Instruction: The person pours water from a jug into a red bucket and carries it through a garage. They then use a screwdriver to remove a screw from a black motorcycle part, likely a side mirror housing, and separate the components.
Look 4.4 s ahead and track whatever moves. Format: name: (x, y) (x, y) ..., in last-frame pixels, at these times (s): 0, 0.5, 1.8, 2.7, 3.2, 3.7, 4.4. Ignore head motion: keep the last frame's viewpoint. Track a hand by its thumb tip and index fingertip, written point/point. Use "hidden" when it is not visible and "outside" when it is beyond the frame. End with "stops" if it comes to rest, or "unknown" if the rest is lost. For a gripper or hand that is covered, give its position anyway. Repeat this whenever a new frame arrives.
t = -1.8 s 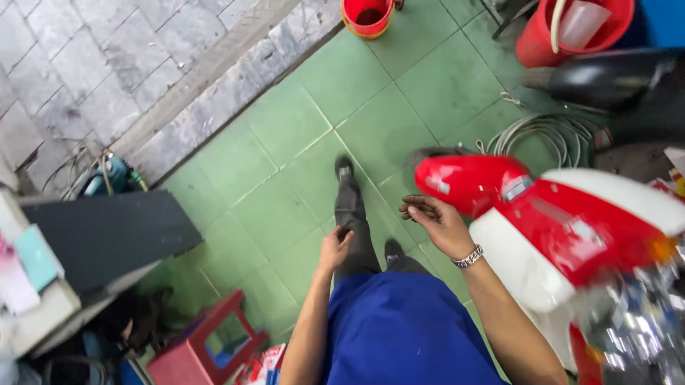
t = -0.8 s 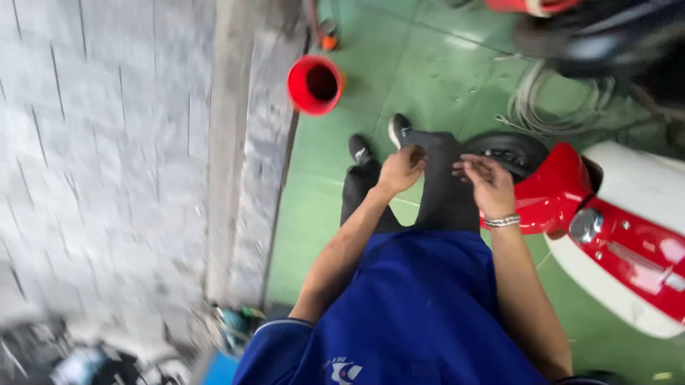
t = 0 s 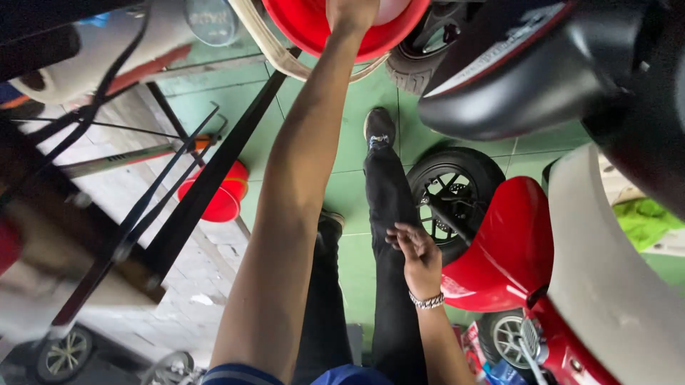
translucent plastic jug: (390, 10) hidden (375, 49) (366, 234) (244, 280) (211, 216) (216, 212)
right hand: (400, 239)/(397, 227) (408, 228)/(405, 216) (403, 261)/(399, 248) (439, 278)/(465, 275) (270, 286)/(284, 262) (213, 225)/(228, 219) (224, 226)/(234, 223)

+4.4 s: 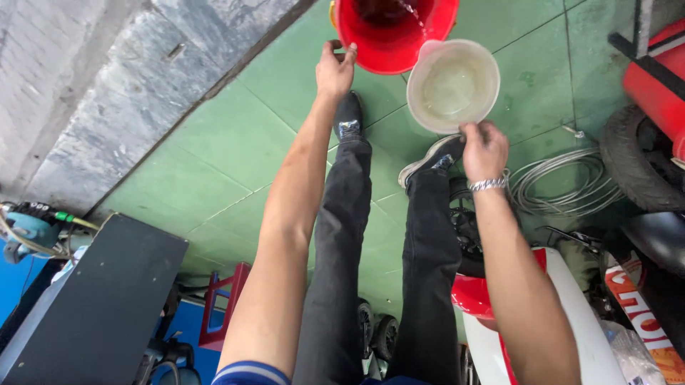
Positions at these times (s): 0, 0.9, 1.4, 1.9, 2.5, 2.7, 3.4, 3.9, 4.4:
small red bucket with yellow handle: (394, 24) (297, 34) (262, 36) (209, 159) outside outside (188, 80) (329, 101) (340, 108)
translucent plastic jug: (453, 86) (468, 153) (456, 159) (389, 153) (348, 135) (348, 134) (376, 167) (405, 200) (410, 203)
left hand: (351, 49)/(339, 46) (287, 99)/(282, 95) (254, 111)/(251, 111) (212, 198)/(214, 197) outside outside (167, 142)/(147, 131) (285, 151)/(271, 134) (295, 156)/(282, 139)
right hand: (468, 124)/(468, 130) (480, 192)/(478, 204) (466, 202)/(466, 213) (408, 191)/(413, 203) (377, 180)/(377, 186) (375, 182)/(374, 189) (398, 213)/(410, 219) (377, 220)/(411, 222) (369, 219)/(406, 219)

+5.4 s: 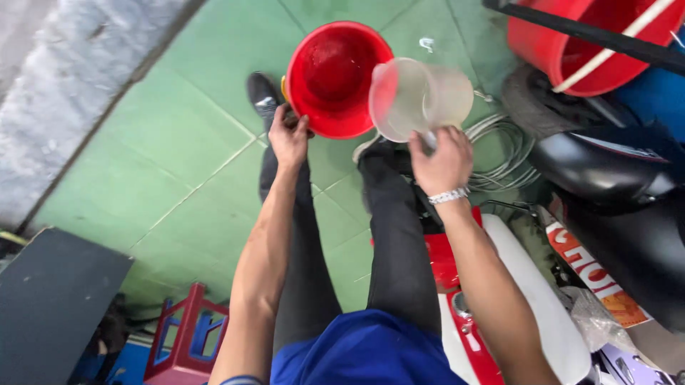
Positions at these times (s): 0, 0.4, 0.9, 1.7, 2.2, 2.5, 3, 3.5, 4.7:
small red bucket with yellow handle: (339, 79) (411, 93) (425, 92) (443, 83) (468, 84) (472, 84) (474, 87) (439, 89) (423, 81)
translucent plastic jug: (421, 99) (625, 94) (591, 48) (596, 68) (627, 99) (628, 105) (595, 141) (503, 132) (554, 108)
left hand: (304, 115)/(295, 104) (380, 130)/(373, 121) (397, 126)/(390, 118) (413, 118)/(405, 110) (432, 118)/(425, 109) (435, 116)/(430, 105) (432, 120)/(428, 109) (398, 119)/(394, 108) (392, 119)/(386, 110)
right hand: (411, 134)/(432, 139) (609, 121)/(619, 131) (575, 54)/(586, 59) (631, 89)/(613, 81) (660, 135)/(648, 136) (660, 141)/(647, 143) (613, 181)/(618, 174) (482, 150)/(501, 150) (561, 130)/(566, 130)

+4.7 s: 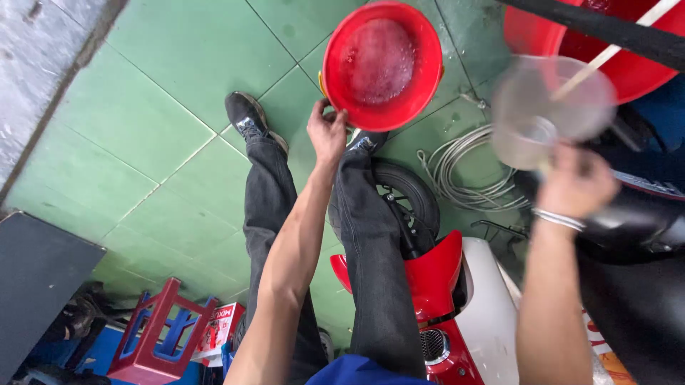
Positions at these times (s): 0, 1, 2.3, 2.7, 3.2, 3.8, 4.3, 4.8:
small red bucket with yellow handle: (382, 66) (222, 302) outside outside outside outside outside outside
translucent plastic jug: (552, 111) (539, 343) hidden hidden hidden hidden hidden hidden
left hand: (342, 114)/(336, 102) (167, 378)/(151, 349) outside outside outside outside outside outside
right hand: (559, 142)/(567, 143) (305, 279)/(321, 250) outside outside outside outside outside outside

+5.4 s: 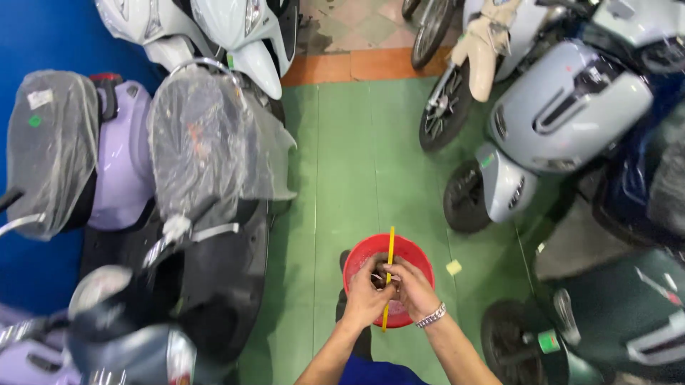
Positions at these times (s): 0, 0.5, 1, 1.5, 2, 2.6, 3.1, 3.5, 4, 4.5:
small red bucket with yellow handle: (387, 280) (364, 65) outside outside outside outside outside outside outside outside
left hand: (388, 287)/(390, 259) (366, 56)/(369, 42) outside outside outside outside outside outside outside outside
right hand: (391, 269)/(382, 261) (375, 65)/(369, 68) outside outside outside outside outside outside outside outside

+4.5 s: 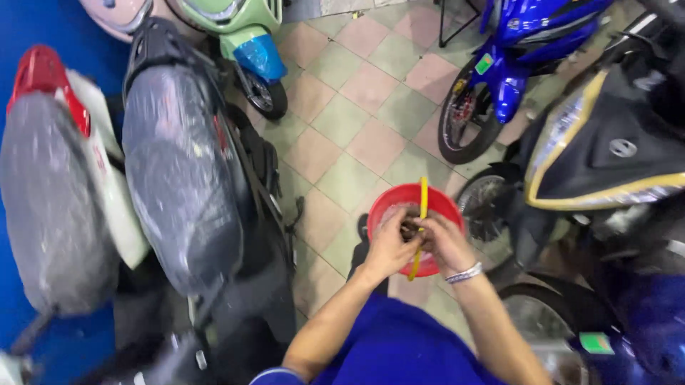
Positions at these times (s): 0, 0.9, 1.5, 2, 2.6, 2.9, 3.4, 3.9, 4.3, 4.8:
small red bucket with yellow handle: (415, 229) outside outside outside outside outside outside outside outside outside
left hand: (425, 235)/(420, 213) outside outside outside outside outside outside outside outside outside
right hand: (416, 220)/(419, 212) outside outside outside outside outside outside outside outside outside

